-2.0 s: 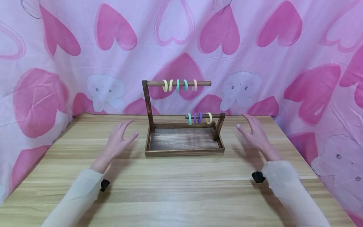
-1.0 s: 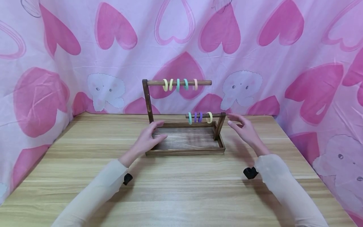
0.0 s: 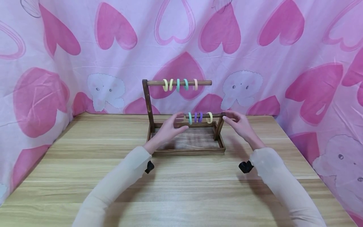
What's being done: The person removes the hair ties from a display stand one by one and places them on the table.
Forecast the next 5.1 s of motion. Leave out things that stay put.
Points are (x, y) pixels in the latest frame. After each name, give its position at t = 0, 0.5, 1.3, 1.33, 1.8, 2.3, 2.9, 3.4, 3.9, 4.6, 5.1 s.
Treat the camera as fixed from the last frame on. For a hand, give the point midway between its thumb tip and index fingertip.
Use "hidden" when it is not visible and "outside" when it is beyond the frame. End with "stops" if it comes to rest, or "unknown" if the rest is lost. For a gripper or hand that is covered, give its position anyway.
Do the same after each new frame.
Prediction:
mint green hair tie: (191, 119) (191, 119) (190, 117) (190, 117) (187, 117) (182, 118) (176, 124) (173, 132) (170, 139) (165, 152) (155, 158)
left hand: (187, 120) (191, 117) (193, 117) (193, 117) (190, 116) (185, 117) (179, 124) (176, 132) (174, 140) (169, 153) (158, 160)

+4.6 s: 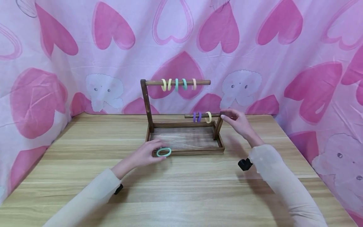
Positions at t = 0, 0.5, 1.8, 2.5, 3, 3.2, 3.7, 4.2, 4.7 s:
mint green hair tie: (164, 152) (153, 159) (134, 161) (127, 162) stops
left hand: (168, 154) (157, 160) (136, 163) (130, 165) (136, 159) (142, 156) (153, 153) (166, 147) (172, 140)

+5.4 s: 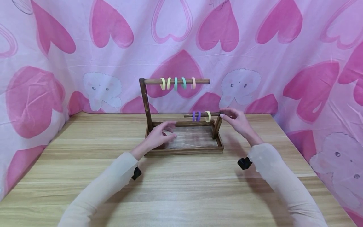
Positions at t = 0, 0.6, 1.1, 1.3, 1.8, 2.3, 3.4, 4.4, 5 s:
purple hair tie: (194, 116) (194, 116) (194, 116) (194, 116) (194, 116) (194, 115) (188, 114) (179, 118) (174, 125)
left hand: (177, 129) (182, 123) (188, 118) (189, 117) (194, 115) (196, 114) (190, 114) (180, 119) (178, 126)

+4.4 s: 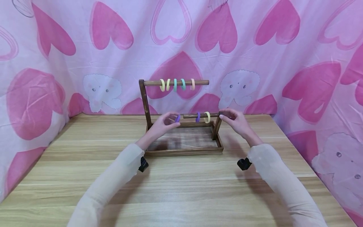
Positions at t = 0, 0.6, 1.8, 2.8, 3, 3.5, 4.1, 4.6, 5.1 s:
purple hair tie: (178, 119) (174, 126) (165, 147) (154, 162) (151, 164) (146, 166) stops
left hand: (180, 119) (178, 127) (168, 148) (156, 165) (154, 167) (149, 170) (147, 170) (152, 162) (163, 155)

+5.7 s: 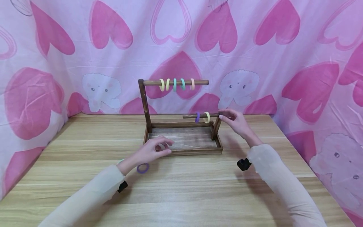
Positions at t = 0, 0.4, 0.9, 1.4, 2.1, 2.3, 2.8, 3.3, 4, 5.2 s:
purple hair tie: (198, 117) (198, 117) (198, 117) (198, 117) (198, 117) (198, 117) (198, 117) (199, 116) (198, 116) (190, 115)
left hand: (172, 148) (177, 142) (180, 134) (183, 127) (188, 117) (189, 115) (197, 112) (202, 116) (201, 117) (193, 117)

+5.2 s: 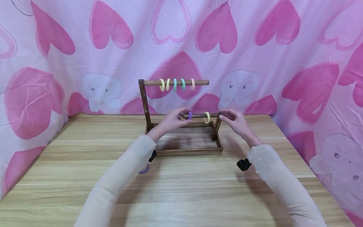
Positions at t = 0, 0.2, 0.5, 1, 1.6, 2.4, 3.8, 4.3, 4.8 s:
purple hair tie: (190, 115) (188, 116) (185, 116) (180, 117) (177, 123) (174, 134) (170, 161) (167, 166) (163, 168)
left hand: (193, 117) (191, 117) (189, 117) (183, 118) (179, 125) (177, 135) (174, 163) (170, 169) (167, 171)

